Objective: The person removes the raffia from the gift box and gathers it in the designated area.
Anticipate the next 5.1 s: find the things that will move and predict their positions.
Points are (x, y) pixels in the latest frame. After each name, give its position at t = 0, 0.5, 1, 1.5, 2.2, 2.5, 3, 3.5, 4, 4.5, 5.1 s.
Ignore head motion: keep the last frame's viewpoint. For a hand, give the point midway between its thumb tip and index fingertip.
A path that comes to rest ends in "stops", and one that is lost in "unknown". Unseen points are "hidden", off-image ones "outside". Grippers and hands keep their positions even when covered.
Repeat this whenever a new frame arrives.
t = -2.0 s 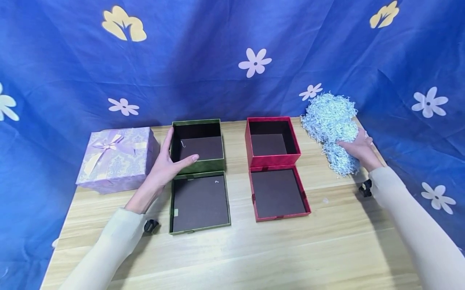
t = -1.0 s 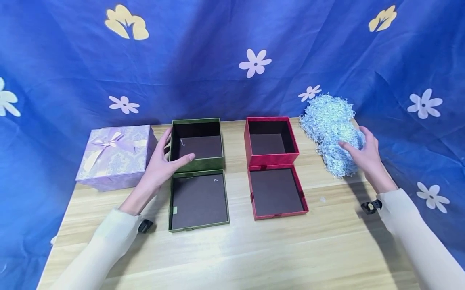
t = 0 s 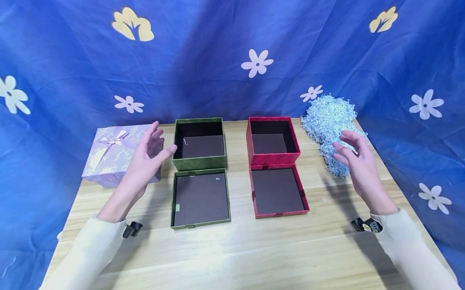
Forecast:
purple gift box lid with ribbon bow: (118, 151) (118, 151) (118, 151) (118, 151) (118, 151) (118, 151) (116, 151) (116, 151) (112, 146) (104, 144) (99, 148)
left hand: (152, 132) (141, 134) (105, 136) (72, 143) (71, 148) (76, 147) (78, 148) (80, 147) (73, 142) (58, 142) (55, 160)
right hand: (328, 138) (296, 139) (253, 127) (199, 135) (144, 143) (134, 145) (131, 145) (132, 144) (128, 138) (128, 135) (127, 145)

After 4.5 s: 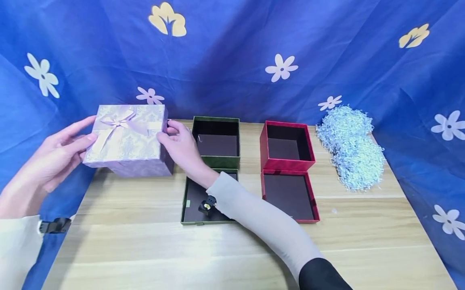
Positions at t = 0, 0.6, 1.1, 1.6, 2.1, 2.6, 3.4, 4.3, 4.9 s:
purple gift box lid with ribbon bow: (126, 135) (122, 138) (102, 163) (110, 192) (123, 201) (130, 202) stops
left hand: (81, 128) (78, 146) (61, 170) (60, 184) (72, 205) (83, 204) (79, 187) (92, 148) (102, 144)
right hand: (149, 128) (147, 137) (147, 159) (142, 181) (143, 200) (142, 205) (145, 179) (117, 127) (115, 133)

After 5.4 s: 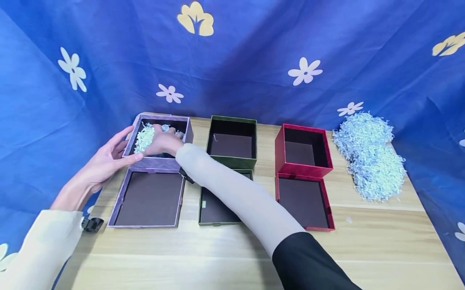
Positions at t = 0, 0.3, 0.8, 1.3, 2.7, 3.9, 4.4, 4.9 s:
bunch of light blue raffia: (150, 139) (149, 140) (147, 139) (146, 134) (204, 113) (308, 124) hidden hidden
right hand: (131, 139) (130, 141) (132, 133) (135, 121) (200, 94) (309, 112) unknown

